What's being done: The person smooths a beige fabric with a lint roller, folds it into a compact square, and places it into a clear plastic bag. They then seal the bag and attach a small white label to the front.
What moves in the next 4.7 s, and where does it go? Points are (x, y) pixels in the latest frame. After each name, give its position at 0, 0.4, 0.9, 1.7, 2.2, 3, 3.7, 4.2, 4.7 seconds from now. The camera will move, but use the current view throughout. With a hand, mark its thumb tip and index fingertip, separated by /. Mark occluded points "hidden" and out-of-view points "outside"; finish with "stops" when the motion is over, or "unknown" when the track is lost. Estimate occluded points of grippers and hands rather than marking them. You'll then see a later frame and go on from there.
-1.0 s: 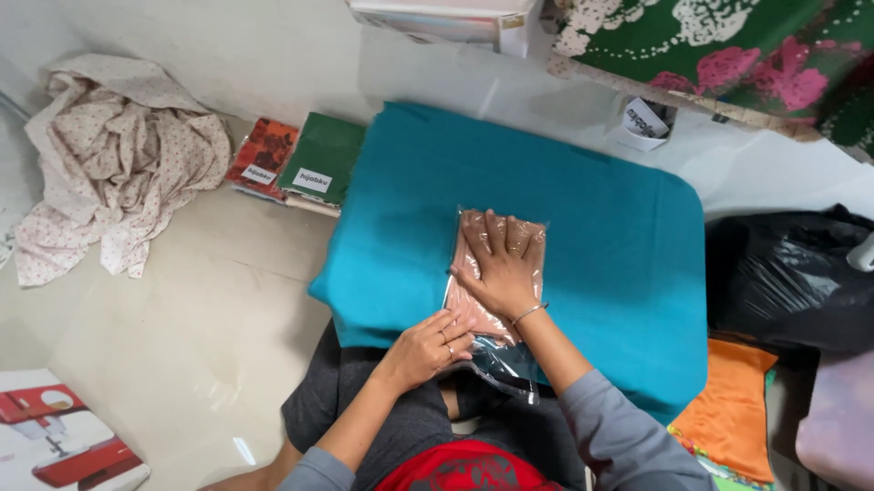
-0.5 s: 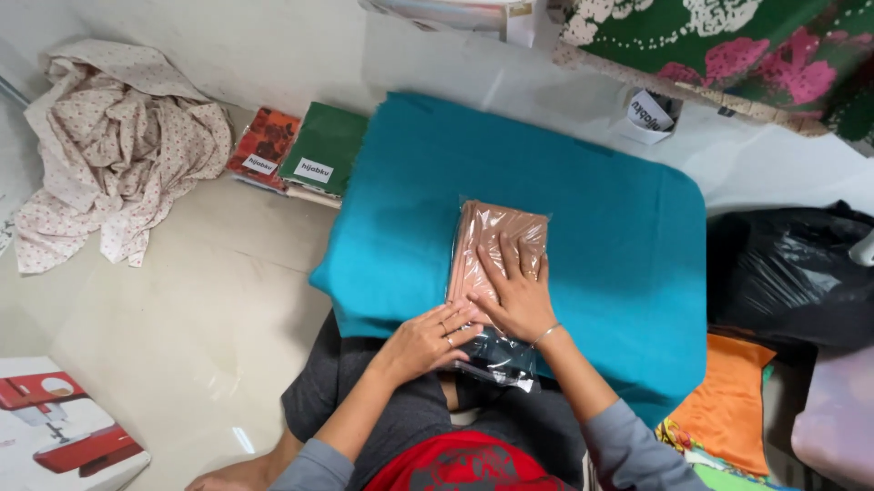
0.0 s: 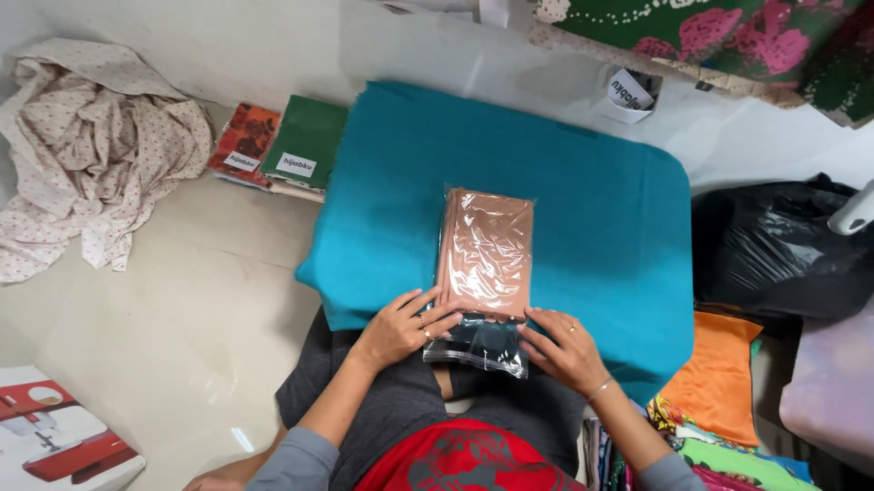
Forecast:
clear plastic bag with folded beige fabric: (486, 256) (487, 256) (489, 255) (490, 255) (507, 246) (491, 270) (487, 268) (491, 272) (499, 272)
left hand: (451, 330)/(462, 315) (445, 330)/(449, 321) (445, 292)/(445, 300) (456, 313)/(463, 280) (468, 239)/(466, 236) (464, 228)/(455, 228) (462, 230)/(451, 228) (466, 233)/(453, 229) (472, 237)/(467, 225)
right hand: (525, 341)/(519, 327) (524, 343)/(516, 329) (533, 316)/(524, 317) (525, 324)/(522, 298) (547, 263)/(548, 254) (464, 258)/(471, 219) (460, 261)/(465, 220) (472, 267)/(489, 223) (532, 238)/(548, 218)

